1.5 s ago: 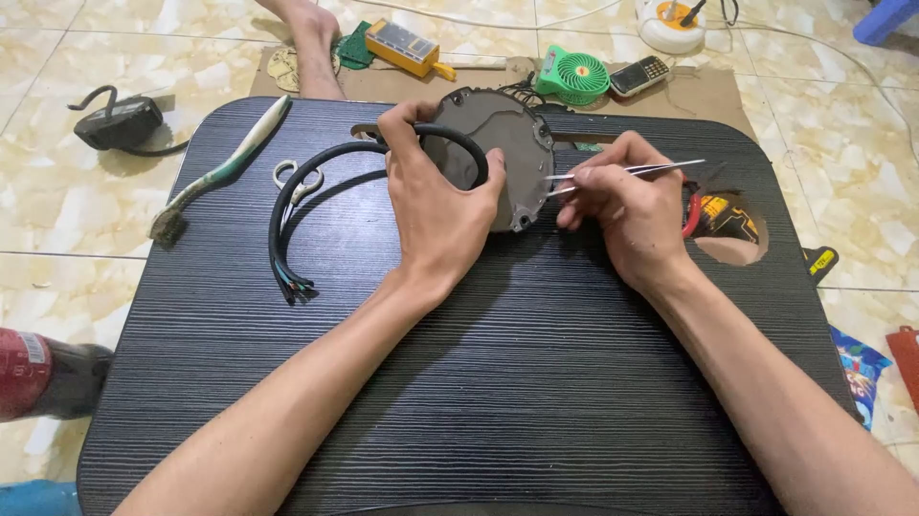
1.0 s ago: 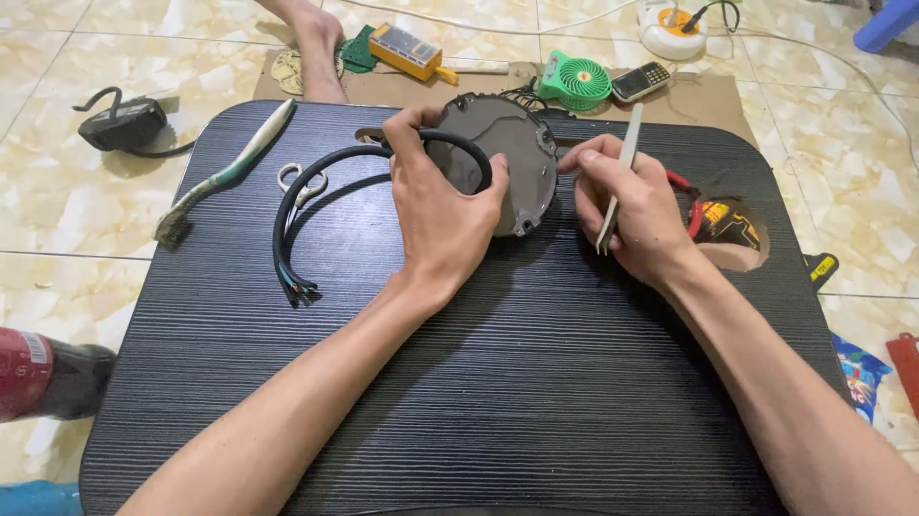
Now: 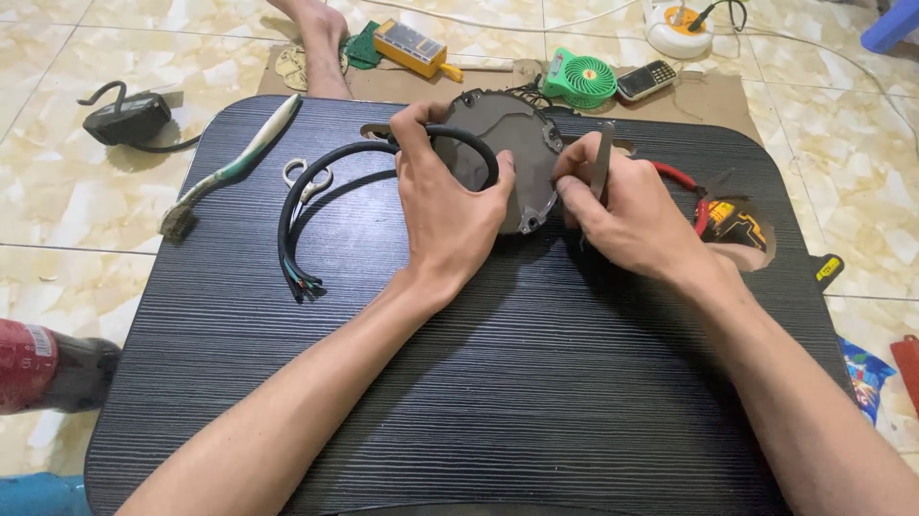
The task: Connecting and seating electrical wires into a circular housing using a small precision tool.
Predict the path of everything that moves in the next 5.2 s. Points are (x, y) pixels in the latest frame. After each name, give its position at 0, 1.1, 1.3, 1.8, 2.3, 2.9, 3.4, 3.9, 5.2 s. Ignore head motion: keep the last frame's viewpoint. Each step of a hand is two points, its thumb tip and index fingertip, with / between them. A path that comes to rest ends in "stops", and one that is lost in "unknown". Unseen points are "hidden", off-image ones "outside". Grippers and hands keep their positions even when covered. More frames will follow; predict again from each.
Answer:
metal tweezers: (599, 181) (622, 185) (618, 200) (600, 193) (638, 170) (639, 167) (636, 168) (630, 137) (632, 127)
right hand: (572, 188)/(557, 179) (581, 179)/(559, 163) (579, 203)/(557, 176) (571, 205)/(552, 190) (608, 139)/(603, 159) (596, 176)/(615, 164) (597, 181)/(616, 166) (581, 161)/(599, 148) (590, 138)/(600, 138)

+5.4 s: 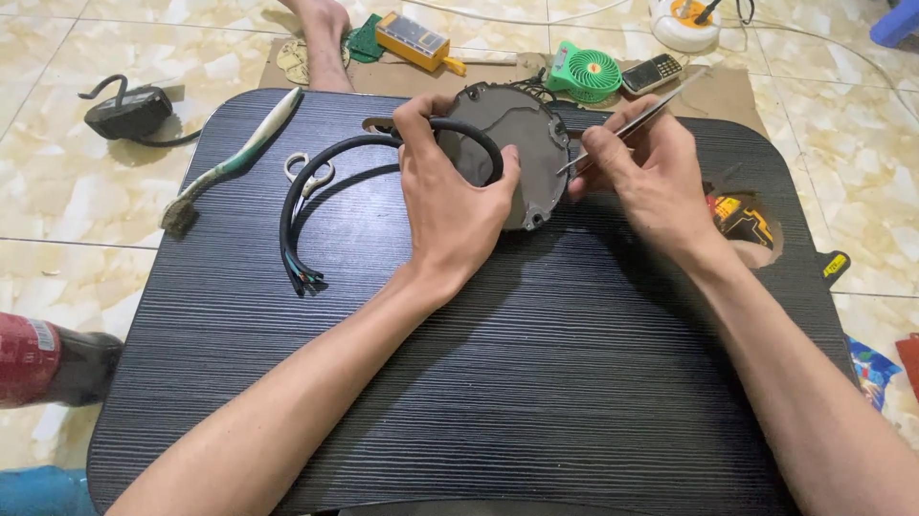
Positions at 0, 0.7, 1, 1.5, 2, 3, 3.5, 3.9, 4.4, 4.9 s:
metal tweezers: (633, 122) (642, 117) (629, 114) (634, 127) (639, 140) (623, 158) (615, 162) (614, 159) (591, 187) (566, 194)
right hand: (590, 135)/(605, 136) (588, 137)/(596, 133) (583, 136)/(592, 133) (587, 140)/(600, 139) (582, 153)/(598, 148) (578, 169)/(590, 169) (575, 175)/(583, 177) (578, 171)/(585, 174) (562, 206)/(544, 188) (551, 207)/(548, 185)

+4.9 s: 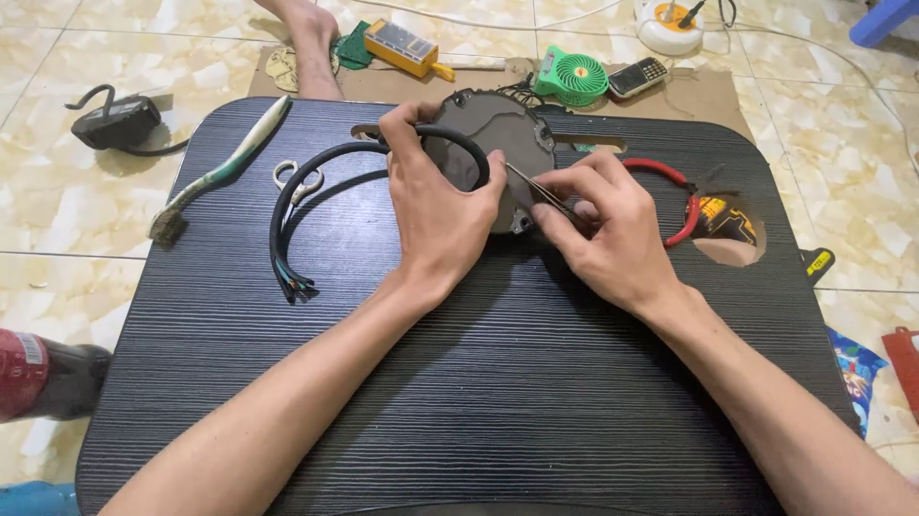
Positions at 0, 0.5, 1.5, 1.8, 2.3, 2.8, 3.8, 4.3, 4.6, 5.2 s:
metal tweezers: (553, 201) (552, 205) (552, 206) (553, 201) (555, 218) (551, 201) (546, 201) (622, 148) (601, 162) (609, 151)
right hand: (539, 214)/(535, 192) (537, 217)/(535, 212) (532, 222)/(529, 214) (534, 213)/(536, 215) (535, 229)/(538, 227) (530, 213)/(530, 213) (532, 204)/(532, 206) (609, 128)/(589, 155) (648, 113)/(588, 141) (587, 148)/(593, 145)

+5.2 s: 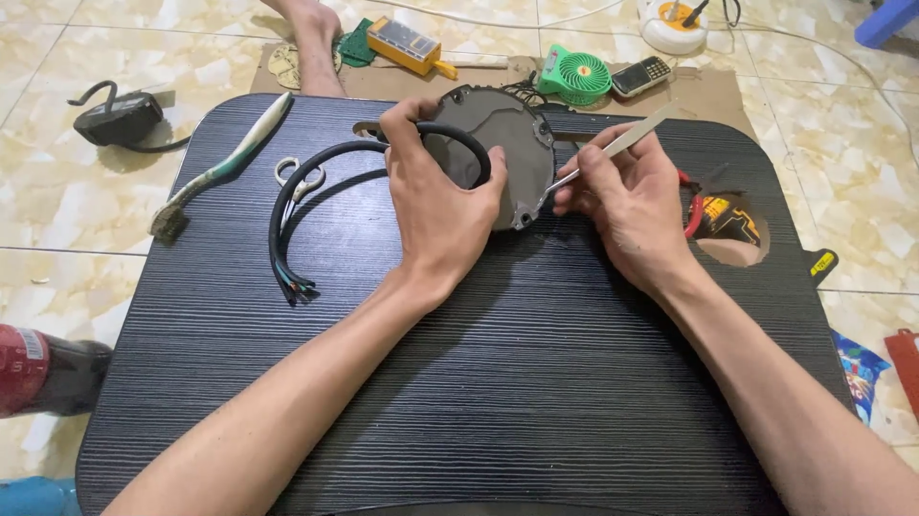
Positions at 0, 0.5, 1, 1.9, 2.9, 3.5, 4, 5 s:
metal tweezers: (610, 149) (596, 153) (607, 149) (633, 140) (617, 143) (617, 152) (600, 134) (613, 157)
left hand: (492, 155)/(429, 101) (492, 154)/(431, 101) (490, 154)/(428, 99) (498, 155)/(430, 106) (499, 180)/(399, 87) (508, 169)/(446, 98) (510, 162)/(454, 106) (512, 163)/(457, 111)
right hand: (589, 146)/(594, 143) (576, 145)/(584, 145) (588, 144)/(591, 146) (606, 137)/(604, 126) (604, 136)/(594, 138) (602, 156)/(600, 147) (592, 134)/(590, 125) (570, 170)/(581, 166)

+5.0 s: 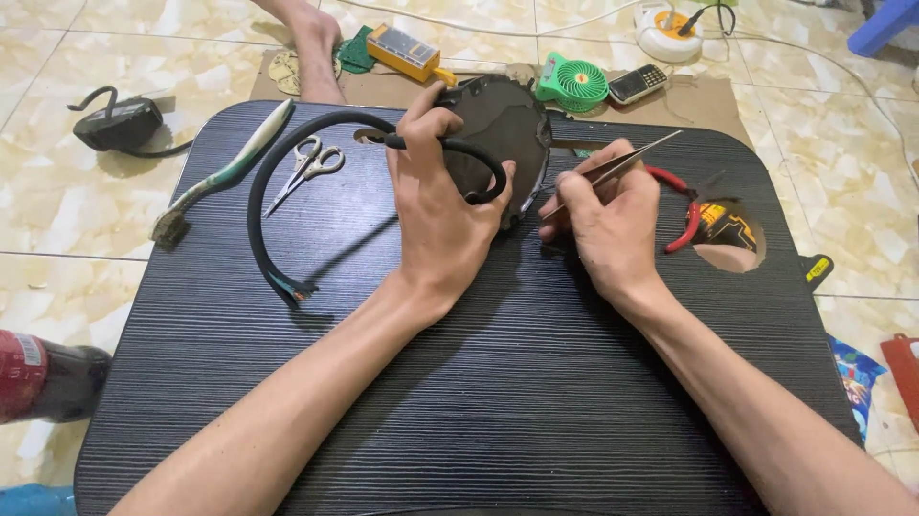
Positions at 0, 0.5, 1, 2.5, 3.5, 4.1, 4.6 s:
metal tweezers: (610, 166) (619, 162) (605, 178) (600, 187) (614, 164) (609, 179) (609, 176)
right hand: (568, 179)/(579, 175) (576, 165)/(587, 161) (567, 185)/(569, 187) (559, 187)/(561, 192) (569, 154)/(573, 156) (563, 179)/(570, 185) (565, 177)/(573, 182)

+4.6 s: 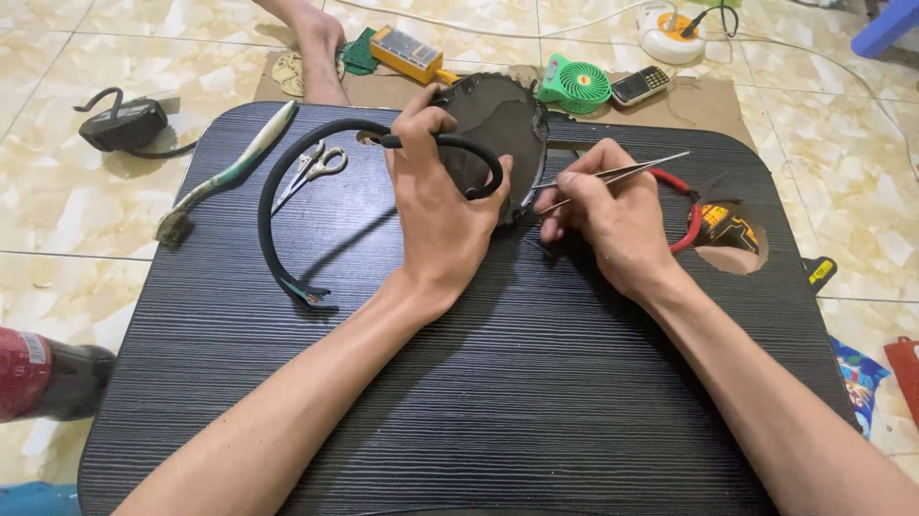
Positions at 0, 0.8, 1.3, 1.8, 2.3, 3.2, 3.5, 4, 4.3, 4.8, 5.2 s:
metal tweezers: (610, 176) (612, 179) (602, 186) (604, 192) (599, 194) (598, 196) (596, 194) (600, 191) (602, 185) (597, 186) (591, 185)
left hand: (507, 167)/(449, 120) (506, 165)/(449, 122) (505, 167)/(449, 124) (500, 165)/(444, 122) (491, 161)/(426, 117) (496, 164)/(438, 119) (497, 164)/(440, 120) (493, 157)/(426, 115) (492, 156)/(420, 113) stops
right hand: (566, 178)/(575, 182) (569, 185)/(573, 183) (560, 195)/(558, 197) (559, 194)/(559, 193) (554, 197)/(555, 199) (552, 198)/(553, 200) (554, 199)/(557, 202) (555, 196)/(557, 199) (557, 190)/(558, 188) (552, 191)/(553, 190) (547, 192)/(545, 190)

